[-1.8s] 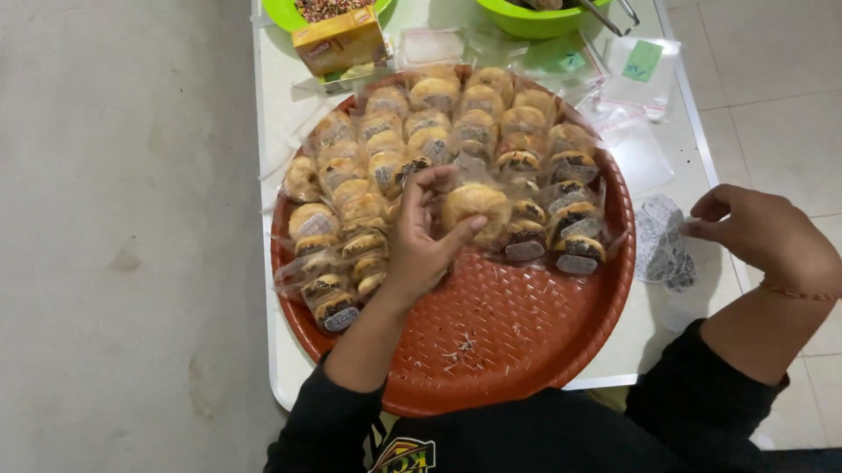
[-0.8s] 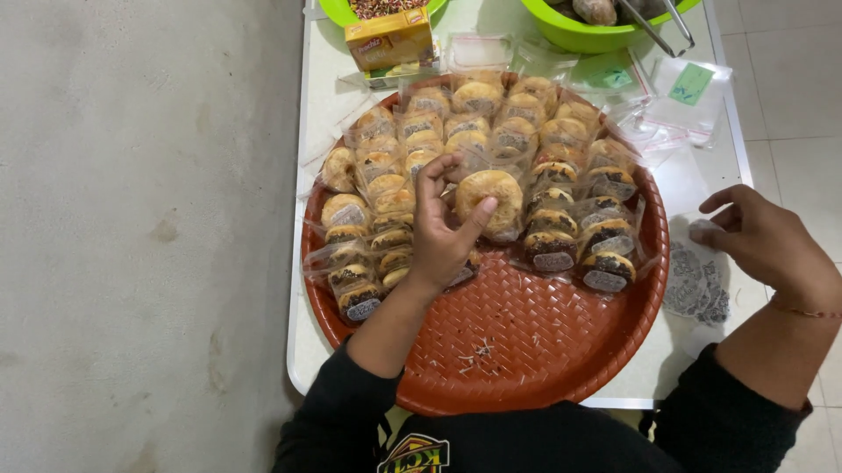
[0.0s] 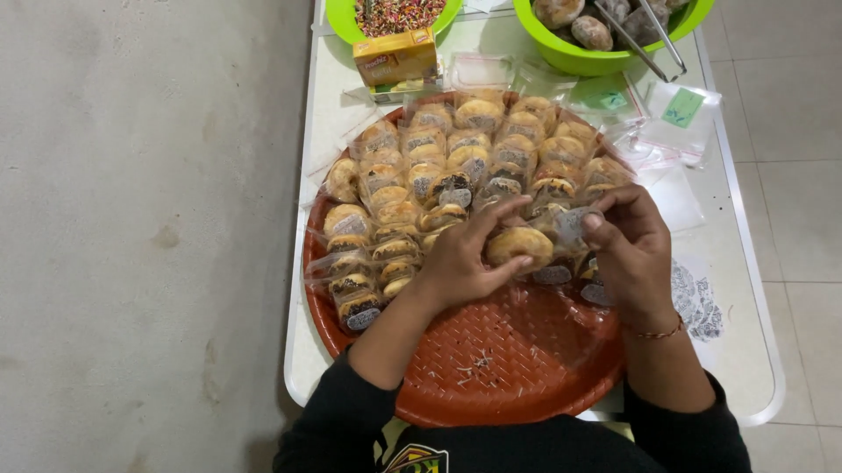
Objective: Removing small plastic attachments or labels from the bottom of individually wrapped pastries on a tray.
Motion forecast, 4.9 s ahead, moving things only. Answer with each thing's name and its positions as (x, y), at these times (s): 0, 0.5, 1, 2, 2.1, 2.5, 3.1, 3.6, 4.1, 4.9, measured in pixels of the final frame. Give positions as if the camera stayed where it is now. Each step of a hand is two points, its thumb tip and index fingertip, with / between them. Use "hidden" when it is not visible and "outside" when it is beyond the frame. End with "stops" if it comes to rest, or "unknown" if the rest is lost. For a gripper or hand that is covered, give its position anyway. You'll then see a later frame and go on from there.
wrapped plain golden donut: (520, 248) (519, 247) (513, 253) (507, 240) (507, 240) (509, 243) (510, 241) (529, 218) (336, 155) (345, 200)
round printed sticker: (574, 227) (557, 229) (552, 235) (525, 236) (521, 239) (518, 244) (519, 253) (532, 232) hidden hidden
left hand: (527, 265)/(527, 203) (522, 259)/(520, 197) (522, 247)/(520, 203) (505, 223)/(504, 198) (506, 225)/(505, 200) (507, 225)/(505, 200) (519, 236)/(511, 200) (323, 193)/(311, 173) (334, 228)/(332, 213) (332, 237)/(327, 219)
right hand: (589, 220)/(597, 211) (574, 232)/(581, 223) (570, 235)/(579, 222) (591, 214)/(546, 226) (579, 220)/(540, 229) (555, 253)/(544, 239) (538, 265)/(567, 193) (552, 235)/(550, 171) (355, 157)/(355, 150) (354, 196)/(346, 184)

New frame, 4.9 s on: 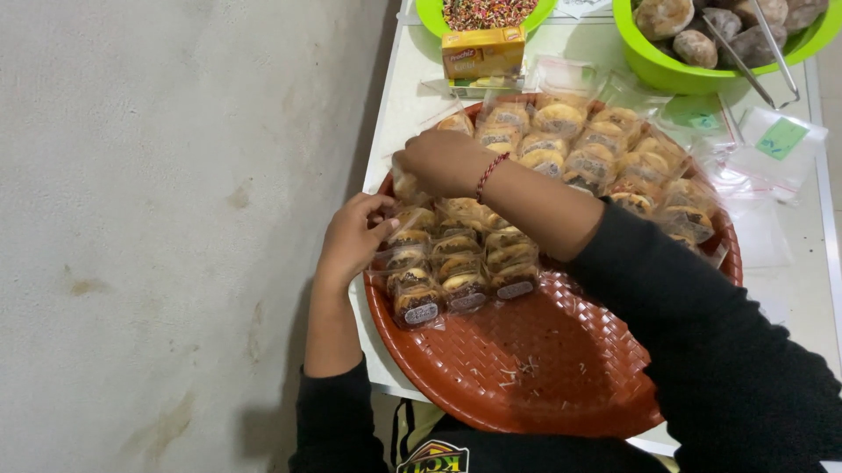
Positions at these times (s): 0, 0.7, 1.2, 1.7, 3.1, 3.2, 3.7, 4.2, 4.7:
wrapped speckled golden donut: (412, 164) (411, 162) (521, 143) (583, 287) (564, 239) (564, 238) (564, 238) (566, 248) (583, 287)
round printed sticker: hidden hidden hidden hidden (757, 290) (757, 290) (754, 306) (795, 298) (644, 265)
left hand: (398, 222)/(394, 203) (432, 332)/(432, 322) (433, 297)/(425, 281) (526, 301)/(515, 251) (576, 264)/(571, 216) (577, 260)/(570, 212) (577, 260)/(569, 207) (575, 269)/(567, 225) (571, 302)/(592, 275)
right hand: (423, 185)/(415, 172) (435, 144)/(433, 148) (550, 133)/(555, 121) (623, 265)/(612, 252) (773, 289)/(762, 293) (777, 290)/(761, 289) (744, 310)/(754, 298) (808, 303)/(811, 282) (660, 266)/(678, 256)

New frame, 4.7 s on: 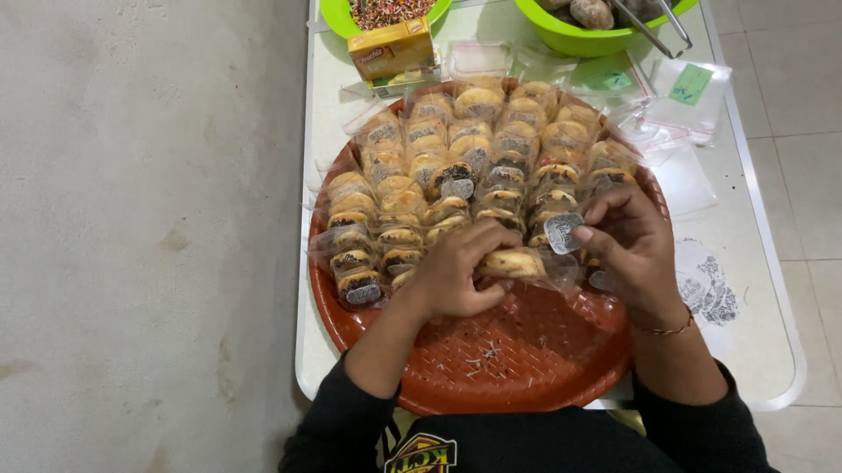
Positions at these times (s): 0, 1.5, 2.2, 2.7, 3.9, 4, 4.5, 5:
wrapped speckled golden donut: (513, 264) (514, 257) (512, 249) (511, 245) (555, 189) (510, 161) (311, 120) (330, 155)
round printed sticker: (564, 233) (547, 242) (530, 252) (520, 258) (554, 206) (516, 178) (321, 129) (338, 160)
left hand: (504, 281)/(518, 251) (515, 279)/(518, 218) (515, 270)/(515, 206) (513, 267)/(512, 209) (351, 194)/(339, 164) (322, 164)/(297, 134) (343, 185)/(342, 190) (341, 187)/(341, 192)
right hand: (578, 230)/(593, 218) (568, 236)/(567, 224) (601, 218)/(553, 234) (587, 240)/(544, 240) (578, 206)/(573, 149) (537, 177)/(530, 139) (338, 108)/(321, 104) (337, 127)/(332, 139)

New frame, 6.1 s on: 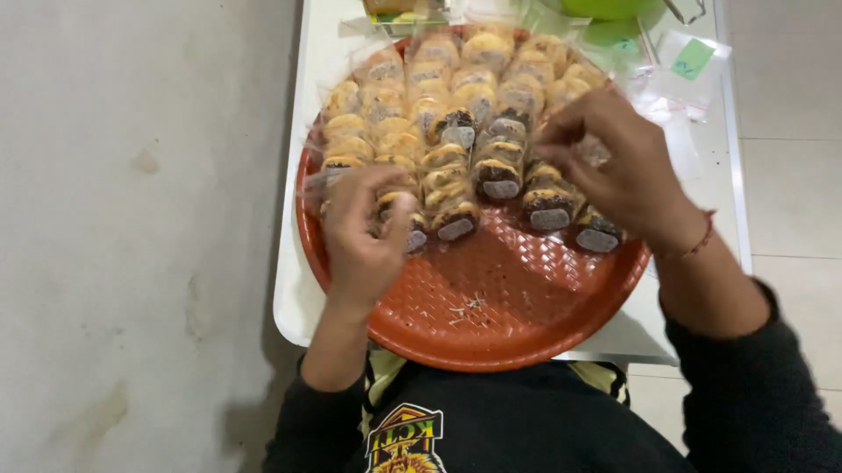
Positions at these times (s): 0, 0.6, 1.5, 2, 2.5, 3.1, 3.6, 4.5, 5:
left hand: (405, 191)/(407, 172) (505, 256)/(503, 250) (498, 256)/(502, 244) (500, 267)/(508, 249) (499, 271)/(506, 242) (508, 291)/(503, 263) (500, 281)/(505, 255) (500, 262)/(497, 251) (457, 238)/(455, 242)
right hand: (533, 152)/(540, 141) (510, 257)/(501, 244) (508, 263)/(511, 256) (513, 268)/(516, 266) (517, 268)/(514, 256) (510, 275)/(514, 266) (507, 275)/(512, 270) (510, 253)/(515, 248) (480, 235)/(497, 206)

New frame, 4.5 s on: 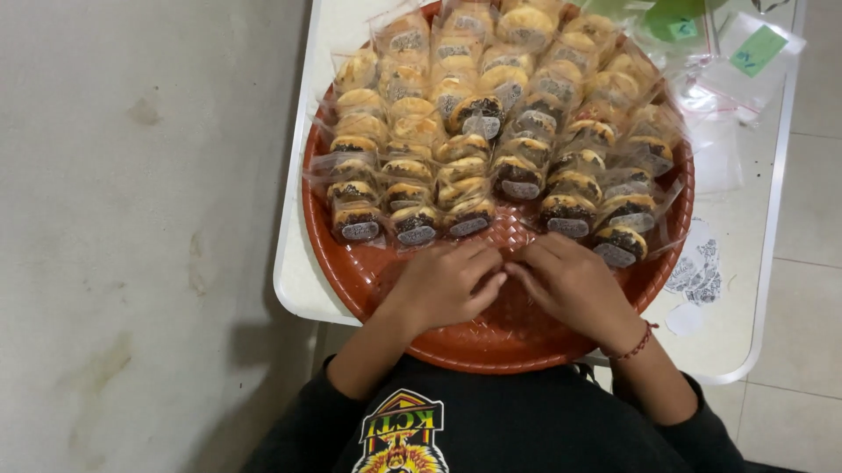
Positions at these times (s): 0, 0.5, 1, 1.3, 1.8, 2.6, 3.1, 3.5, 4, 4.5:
wrapped chocolate sprinkle donut: (468, 218) (468, 218) (464, 243) (486, 231) (491, 236) (509, 268) (510, 285) (509, 286) (508, 288) (502, 270)
left hand: (500, 277)/(499, 265) (458, 251)/(455, 254) (452, 248)/(451, 252) (435, 243)/(436, 240) (522, 266)/(497, 206) (511, 250)/(526, 225) (505, 261)/(518, 240) (501, 269)/(510, 261) (509, 262)/(506, 265) (482, 246)/(502, 245)
right hand: (512, 269)/(518, 263) (484, 243)/(505, 216) (478, 256)/(478, 225) (496, 246)/(501, 213) (499, 258)/(505, 232) (523, 232)/(527, 221) (515, 246)/(511, 235) (508, 249)/(508, 237) (516, 237)/(517, 238) (586, 210)/(571, 213)

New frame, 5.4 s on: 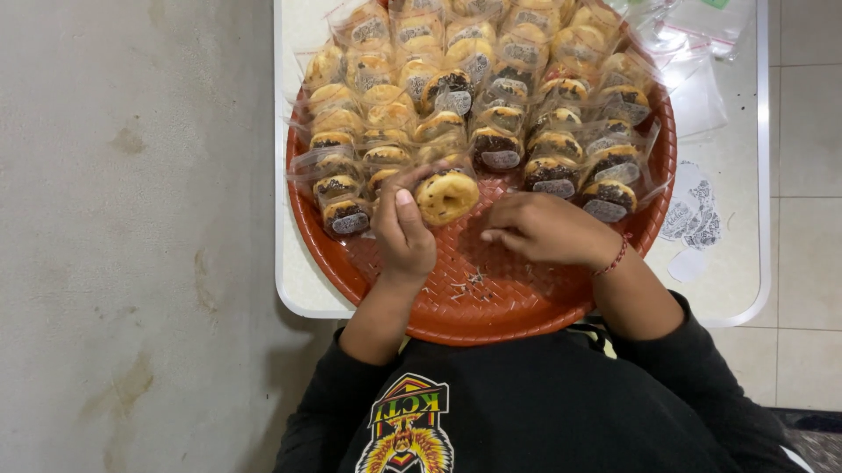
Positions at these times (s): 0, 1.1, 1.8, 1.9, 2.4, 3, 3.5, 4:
wrapped chocolate sprinkle donut: (447, 198) (448, 227) (463, 203) (475, 199) (499, 197) (490, 210) stops
left hand: (395, 193)/(423, 170) (405, 211)/(434, 200) (443, 213)/(454, 185) (446, 228)/(462, 189) (478, 206)/(462, 172) (480, 206)/(474, 182) (470, 196)/(472, 193) (465, 192)/(468, 188)
right hand: (494, 240)/(485, 237) (536, 246)/(501, 231) (469, 240)/(474, 194) (474, 236)/(487, 183) (506, 208)/(504, 167) (496, 203)/(483, 184) (506, 199)/(492, 184) (501, 195)/(492, 186)

